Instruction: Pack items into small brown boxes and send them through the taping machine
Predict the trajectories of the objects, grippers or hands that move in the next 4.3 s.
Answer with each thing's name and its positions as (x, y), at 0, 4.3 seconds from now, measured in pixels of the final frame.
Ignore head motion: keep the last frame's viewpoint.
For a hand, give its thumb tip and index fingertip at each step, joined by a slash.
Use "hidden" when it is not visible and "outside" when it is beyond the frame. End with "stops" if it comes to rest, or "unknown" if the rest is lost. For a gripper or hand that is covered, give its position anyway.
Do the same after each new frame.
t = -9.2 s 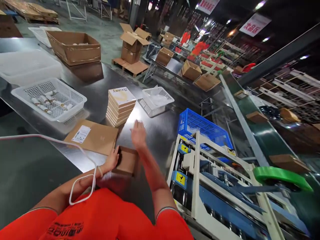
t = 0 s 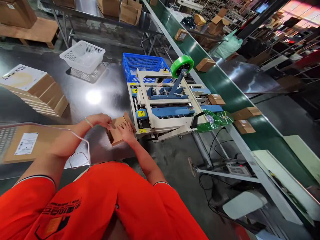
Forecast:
small brown cardboard box: (120, 129) (104, 132)
left hand: (110, 128)/(109, 125) (102, 138)/(99, 131)
right hand: (121, 130)/(116, 126) (106, 129)/(109, 120)

